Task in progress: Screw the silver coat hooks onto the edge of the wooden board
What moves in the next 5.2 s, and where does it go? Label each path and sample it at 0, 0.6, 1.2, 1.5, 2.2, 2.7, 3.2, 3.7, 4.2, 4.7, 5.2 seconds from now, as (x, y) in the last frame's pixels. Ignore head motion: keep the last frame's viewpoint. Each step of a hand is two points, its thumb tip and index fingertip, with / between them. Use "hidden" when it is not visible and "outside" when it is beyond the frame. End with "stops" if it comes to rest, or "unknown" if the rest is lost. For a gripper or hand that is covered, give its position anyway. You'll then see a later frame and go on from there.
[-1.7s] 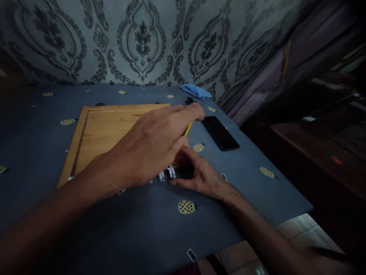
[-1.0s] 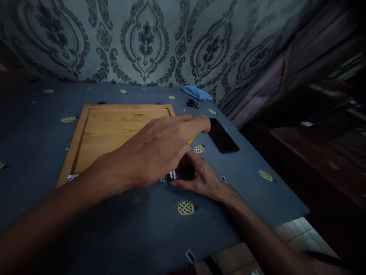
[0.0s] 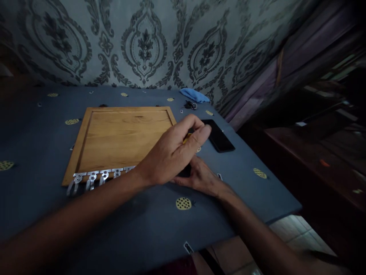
left hand: (208, 126)/(201, 140) (235, 137)/(216, 147) (222, 118)/(206, 134) (242, 122)/(214, 144) (214, 106)/(200, 126) (213, 117)/(200, 133) (186, 134)/(186, 124) (181, 140)/(184, 138) (177, 138)/(182, 142) (183, 140)/(185, 139) (172, 174)/(168, 150)
right hand: (166, 178)/(167, 156) (167, 177)/(169, 160) (166, 178)/(167, 156) (167, 178)/(167, 158) (167, 179)/(167, 149) (167, 178)/(168, 152) (168, 179)/(167, 149) (168, 179)/(167, 149) (167, 181)/(166, 151) (171, 153)/(177, 130) (174, 144)/(171, 127)

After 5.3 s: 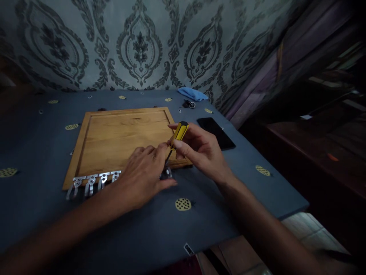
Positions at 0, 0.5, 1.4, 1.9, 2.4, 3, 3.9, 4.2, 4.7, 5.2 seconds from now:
yellow and black screwdriver: (176, 141) (170, 142) (177, 140) (178, 140) (179, 142) (186, 140) (178, 147) stops
right hand: (171, 141)/(165, 130) (168, 137)/(166, 137) (181, 132)/(175, 123) (179, 138)/(175, 130) (179, 141)/(173, 132) (184, 135)/(186, 133) (171, 149)/(178, 147) (179, 150)/(174, 142) (171, 149)/(176, 148) (178, 145)/(174, 136)

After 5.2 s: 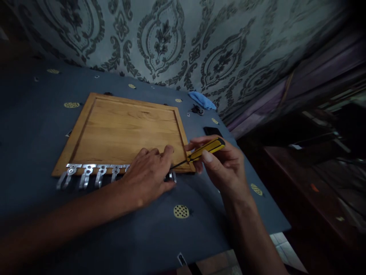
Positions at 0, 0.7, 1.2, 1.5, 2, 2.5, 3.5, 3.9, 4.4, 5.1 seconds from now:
yellow and black screwdriver: (198, 154) (195, 157) (196, 156) (198, 158) (205, 152) (199, 154) (195, 157) (213, 151) (200, 153) (197, 156)
right hand: (198, 152)/(193, 141) (185, 156)/(187, 154) (190, 158)/(189, 153) (198, 153)/(194, 151) (208, 145)/(203, 145) (198, 148)/(194, 150) (183, 156)/(185, 157) (215, 144)/(209, 145) (198, 147)/(194, 150) (194, 154)/(188, 148)

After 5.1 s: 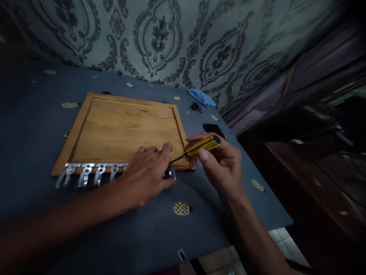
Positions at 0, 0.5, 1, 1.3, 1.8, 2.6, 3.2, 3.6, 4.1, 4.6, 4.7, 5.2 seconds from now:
yellow and black screwdriver: (195, 151) (198, 147) (196, 144) (196, 147) (194, 145) (186, 140) (184, 139) stops
left hand: (171, 178)/(170, 155) (179, 159)/(179, 149) (208, 143)/(216, 144) (205, 145)/(211, 144) (201, 142)/(208, 138) (190, 136)/(204, 128) (189, 136)/(200, 128) (188, 137)/(202, 126) (188, 135)/(202, 126) (187, 136)/(204, 128) (188, 135)/(202, 127) (192, 135)/(200, 127)
right hand: (192, 149)/(186, 144) (184, 147)/(196, 152) (171, 168)/(177, 149) (167, 179)/(172, 154) (170, 177)/(173, 160) (170, 178)/(171, 155) (169, 178)/(170, 153) (169, 179)/(169, 152) (170, 179)/(169, 154) (170, 179)/(170, 154) stops

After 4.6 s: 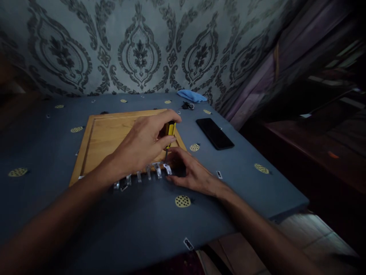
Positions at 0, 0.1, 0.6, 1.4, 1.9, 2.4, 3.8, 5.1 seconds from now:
yellow and black screwdriver: (169, 138) (168, 139) (167, 138) (163, 138) (166, 138) (161, 136) (173, 140) (170, 136)
left hand: (170, 136)/(181, 126) (170, 135)/(180, 126) (172, 134)/(179, 126) (170, 135)/(174, 126) (172, 137)/(173, 126) (166, 134)/(168, 124) (161, 179)/(158, 149) (175, 135)/(179, 123)
right hand: (167, 177)/(164, 154) (167, 177)/(163, 153) (167, 177)/(163, 152) (166, 178)/(162, 152) (167, 178)/(162, 153) (164, 172)/(161, 144) (166, 150)/(165, 147) (178, 140)/(163, 140)

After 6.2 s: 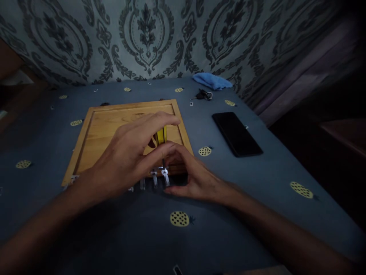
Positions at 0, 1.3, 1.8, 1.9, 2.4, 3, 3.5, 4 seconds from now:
yellow and black screwdriver: (162, 143) (164, 145) (166, 146) (166, 146) (165, 145) (152, 141) (154, 145) (156, 147)
left hand: (170, 142)/(181, 122) (170, 145)/(185, 128) (171, 147)/(186, 127) (170, 146)/(188, 126) (171, 145)/(182, 126) (160, 141)/(173, 123) (159, 143)/(172, 127) (160, 146)/(175, 132)
right hand: (164, 189)/(159, 143) (161, 191)/(155, 147) (163, 190)/(154, 158) (162, 189)/(154, 158) (162, 190)/(152, 152) (164, 190)/(151, 151) (164, 189)/(150, 154) (165, 189)/(149, 155)

